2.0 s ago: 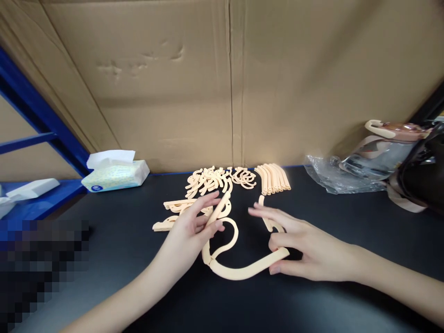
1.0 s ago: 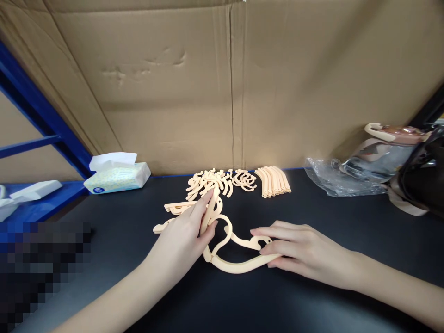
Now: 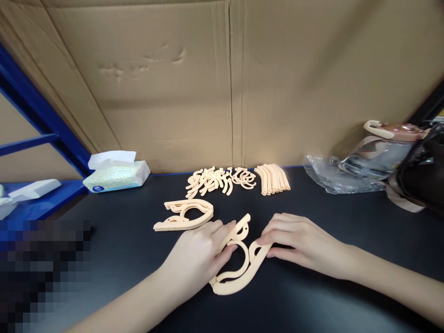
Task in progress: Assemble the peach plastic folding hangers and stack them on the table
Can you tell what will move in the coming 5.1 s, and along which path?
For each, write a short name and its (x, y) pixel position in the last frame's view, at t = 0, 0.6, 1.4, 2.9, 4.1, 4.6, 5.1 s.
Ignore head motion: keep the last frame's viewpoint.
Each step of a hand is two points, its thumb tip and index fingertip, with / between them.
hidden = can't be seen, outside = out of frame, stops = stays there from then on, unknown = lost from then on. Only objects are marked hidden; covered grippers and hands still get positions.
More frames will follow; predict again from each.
peach plastic folding hanger: (234, 261) (269, 261) (282, 285) (252, 247) (250, 246) (239, 232) (238, 240)
left hand: (231, 242)/(238, 225) (236, 258)/(245, 247) (256, 277)/(260, 247) (253, 276)/(252, 226) (253, 279)/(254, 227) (241, 251)/(243, 214) (249, 271)/(246, 213)
right hand: (267, 254)/(260, 249) (272, 224)/(262, 227) (264, 243)/(253, 216) (262, 239)/(250, 234) (264, 234)/(255, 239) (265, 227)/(264, 237) (266, 237)/(258, 242)

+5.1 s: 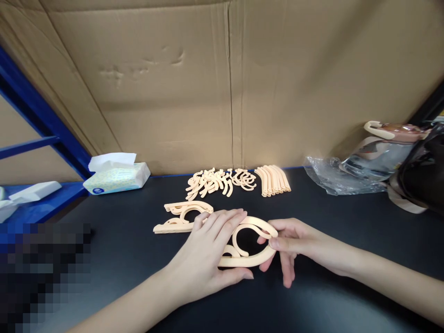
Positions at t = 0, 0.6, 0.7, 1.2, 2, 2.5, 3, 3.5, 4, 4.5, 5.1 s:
peach plastic folding hanger: (238, 242) (238, 245) (237, 245) (222, 233) (188, 213) (187, 213) stops
left hand: (250, 274)/(246, 216) (253, 279)/(244, 216) (253, 278)/(245, 217) (226, 249)/(239, 209) (190, 225)/(196, 195) (188, 227)/(197, 195) (182, 233)/(196, 195) (166, 230)/(183, 193) (166, 225)/(184, 191) (165, 226)/(181, 190) (199, 188)/(190, 181)
right hand: (267, 240)/(258, 244) (267, 247)/(262, 253) (267, 248)/(262, 254) (267, 232)/(257, 246) (269, 229)/(264, 236) (269, 230)/(264, 237) (269, 230)/(265, 238) (269, 230)/(264, 238) (269, 231)/(264, 238) (269, 231)/(265, 238) (271, 235)/(266, 242)

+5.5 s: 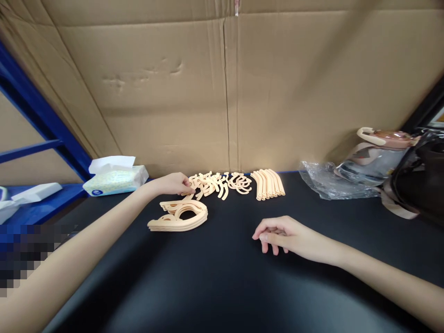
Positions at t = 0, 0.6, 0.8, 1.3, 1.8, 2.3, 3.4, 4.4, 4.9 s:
short notched peach hanger end piece: (192, 184) (189, 183) (188, 170) (249, 233) (246, 239) (241, 234) (243, 229) stops
short notched peach hanger end piece: hidden hidden (187, 177) (247, 253) (244, 250) (239, 240) (243, 235) stops
left hand: (195, 193)/(184, 194) (190, 181)/(181, 189) (183, 176)/(180, 183) (235, 253)/(231, 272) (235, 252)/(237, 259) (228, 240)/(228, 250) (230, 246)/(238, 234) (228, 245)/(236, 234) (238, 273)/(226, 288)
right hand: (259, 236)/(256, 244) (259, 236)/(256, 243) (261, 236)/(256, 244) (262, 246)/(253, 227) (256, 234)/(256, 244) (252, 229)/(251, 234) (254, 225)/(255, 228) (260, 211)/(257, 218) (277, 184)/(276, 186)

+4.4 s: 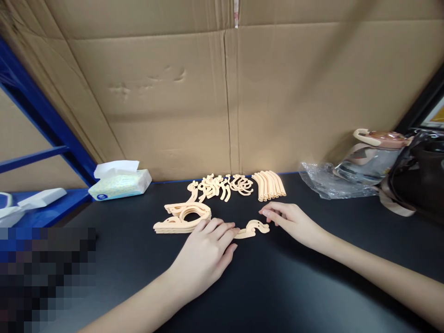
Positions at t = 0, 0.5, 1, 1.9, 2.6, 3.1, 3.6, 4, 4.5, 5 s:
long curved peach hanger arm: hidden (279, 184) (278, 184) (284, 172) (266, 278) (271, 273) (275, 267) (276, 266) (277, 259) (284, 215)
long curved peach hanger arm: hidden (276, 184) (276, 184) (283, 168) (266, 250) (272, 243) (275, 247) (272, 253) (277, 253) (284, 211)
left hand: (234, 243)/(241, 233) (245, 270)/(234, 284) (243, 269)/(233, 282) (243, 268)/(232, 281) (249, 273)/(250, 266) (243, 278)/(245, 284) (246, 276)/(257, 273) (245, 279)/(258, 268) (246, 275)/(259, 270) (237, 250)/(245, 250)
right hand: (263, 211)/(260, 217) (278, 184)/(277, 187) (267, 177)/(275, 174) (280, 164)/(274, 163) (267, 251)/(253, 255) (266, 245)/(255, 246) (262, 250)/(259, 254) (259, 254)/(254, 250) (273, 259)/(261, 260) (282, 215)/(273, 209)

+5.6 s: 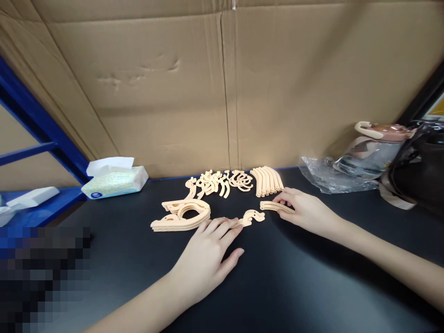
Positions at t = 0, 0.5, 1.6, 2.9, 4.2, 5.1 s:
peach plastic hanger hook: hidden hidden (243, 185) (248, 263) (258, 246) (288, 199)
left hand: (240, 248)/(246, 227) (239, 249)/(245, 227) (244, 275)/(258, 256) (237, 239)/(246, 232) (259, 265)/(247, 292) (256, 255)/(247, 220)
right hand: (280, 208)/(275, 206) (278, 209)/(272, 203) (248, 183)/(249, 187) (272, 272)/(274, 280) (262, 245)/(250, 244) (292, 212)/(294, 206)

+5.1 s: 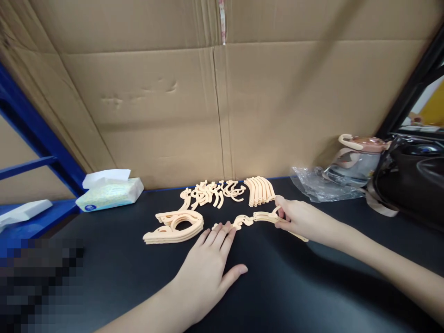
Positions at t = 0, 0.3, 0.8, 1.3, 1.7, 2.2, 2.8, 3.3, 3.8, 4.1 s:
long curved peach hanger arm: (281, 224) (283, 242) (271, 252) (257, 288) (237, 285) (213, 283) (225, 271) (218, 273) (223, 271) (228, 269)
long curved peach hanger arm: (279, 218) (280, 237) (271, 242) (266, 234) stops
peach plastic hanger hook: (277, 209) (276, 218) (268, 221) (266, 216) (262, 227) (262, 232) (260, 229) (257, 232) stops
left hand: (246, 265)/(238, 230) (246, 259)/(239, 224) (241, 261)/(250, 252) (231, 255)/(246, 257) (227, 261)/(235, 271) (237, 271)/(239, 265) (228, 268)/(228, 276) (233, 267)/(231, 275) (234, 273)/(235, 282) (241, 275)/(245, 266)
right hand: (281, 222)/(282, 216) (284, 244)/(283, 232) (269, 239)/(274, 235) (269, 233)/(264, 227) (259, 234)/(247, 230) (254, 242)/(247, 242) (256, 239)/(248, 238) (255, 246)/(251, 250) (254, 244)/(250, 241) (254, 243)/(251, 243)

